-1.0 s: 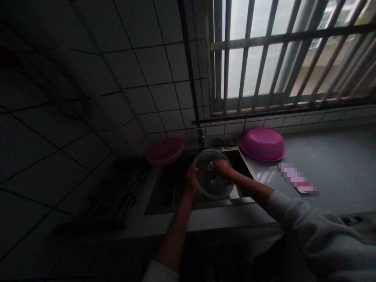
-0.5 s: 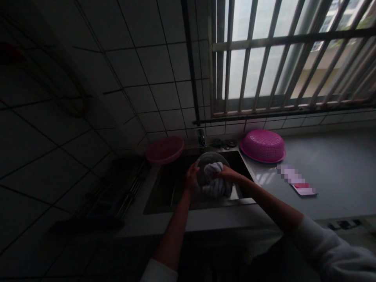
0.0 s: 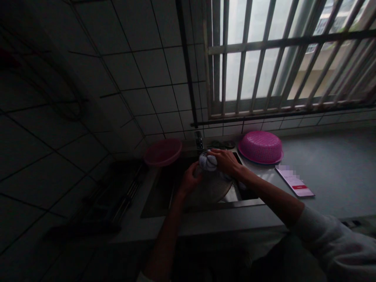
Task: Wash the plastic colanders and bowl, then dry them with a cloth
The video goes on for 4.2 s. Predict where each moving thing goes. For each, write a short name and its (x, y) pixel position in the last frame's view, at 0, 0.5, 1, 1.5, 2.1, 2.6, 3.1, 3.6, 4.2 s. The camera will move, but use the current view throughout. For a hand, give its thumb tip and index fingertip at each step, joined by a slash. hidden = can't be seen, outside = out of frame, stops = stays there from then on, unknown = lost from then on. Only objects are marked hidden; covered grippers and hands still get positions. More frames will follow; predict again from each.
translucent white colander: (211, 185) (199, 175) (198, 173) (189, 161) (199, 173) (196, 165) (199, 168) (188, 154) (201, 136)
grey striped cloth: (209, 163) (211, 170) (206, 165) (221, 170) (210, 170) (226, 172) (219, 172) (222, 174) (221, 169)
left hand: (205, 172)/(203, 162) (185, 165)/(189, 156) (190, 168)/(191, 157) (169, 164)/(167, 157) (193, 166)/(194, 156) (178, 168)/(175, 162) (194, 167)/(197, 155) (169, 169)/(172, 163) (186, 160)/(174, 150)
right hand: (212, 162)/(207, 159) (206, 161)/(203, 156) (207, 165)/(205, 161) (215, 158)/(216, 155) (209, 167)/(205, 161) (222, 158)/(226, 158) (217, 165)/(213, 160) (219, 160)/(221, 158) (216, 167)/(219, 165)

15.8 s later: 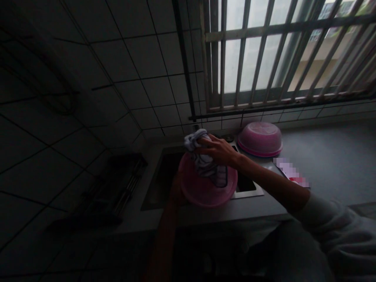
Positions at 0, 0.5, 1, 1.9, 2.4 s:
grey striped cloth: (204, 157) (200, 177) (214, 154) (212, 158) (197, 158)
light pink plastic bowl: (204, 170) (200, 166) (192, 171) (188, 160) (195, 171)
right hand: (209, 156)/(194, 154) (205, 179)/(205, 178) (215, 155)/(214, 157) (215, 149)/(216, 145) (205, 155)/(199, 154)

